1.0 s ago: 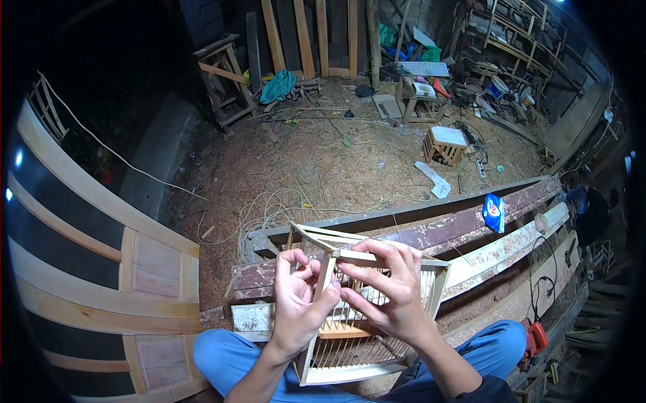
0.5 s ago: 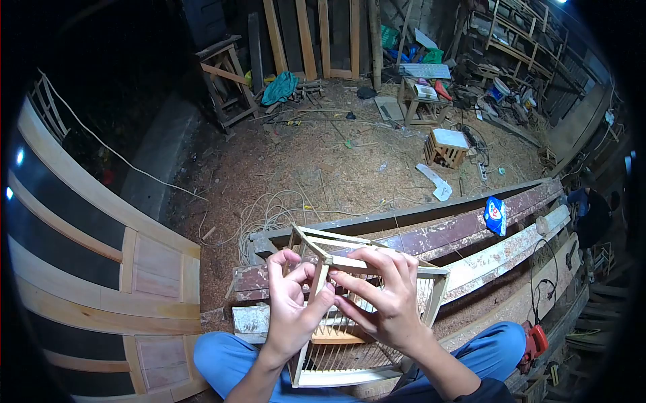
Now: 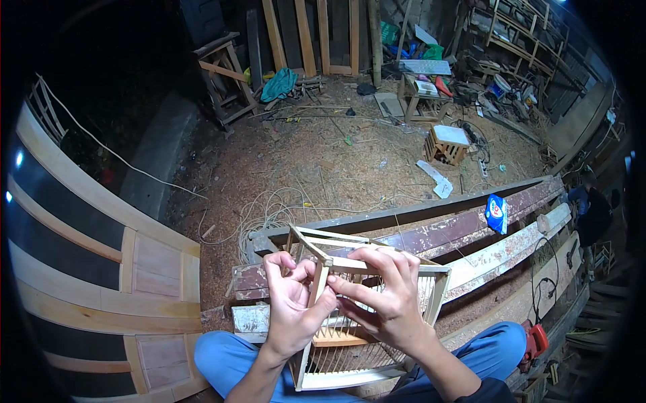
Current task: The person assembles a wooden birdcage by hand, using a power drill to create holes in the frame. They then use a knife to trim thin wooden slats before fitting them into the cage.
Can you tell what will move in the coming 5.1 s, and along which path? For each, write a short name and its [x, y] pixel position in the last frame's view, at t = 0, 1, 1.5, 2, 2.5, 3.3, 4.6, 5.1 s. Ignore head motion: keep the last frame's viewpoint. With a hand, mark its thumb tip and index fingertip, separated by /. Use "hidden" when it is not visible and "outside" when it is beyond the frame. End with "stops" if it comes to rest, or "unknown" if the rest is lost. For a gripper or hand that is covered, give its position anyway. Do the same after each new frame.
wooden birdcage: [360, 311] [358, 310] [379, 308] [371, 285] [388, 235] [391, 257] [381, 253] [379, 253]
left hand: [333, 286]/[294, 259] [331, 292]/[314, 251] [347, 295]/[335, 272] [335, 289]/[314, 273] [319, 290]/[299, 290] [321, 303]/[307, 292] [302, 299]/[292, 278] [299, 299]/[293, 276]
right hand: [338, 301]/[331, 279] [336, 307]/[335, 284] [349, 315]/[358, 303] [396, 308]/[401, 287] [362, 314]/[369, 293] [347, 311]/[340, 294] [335, 302]/[331, 294] [331, 303]/[334, 298]

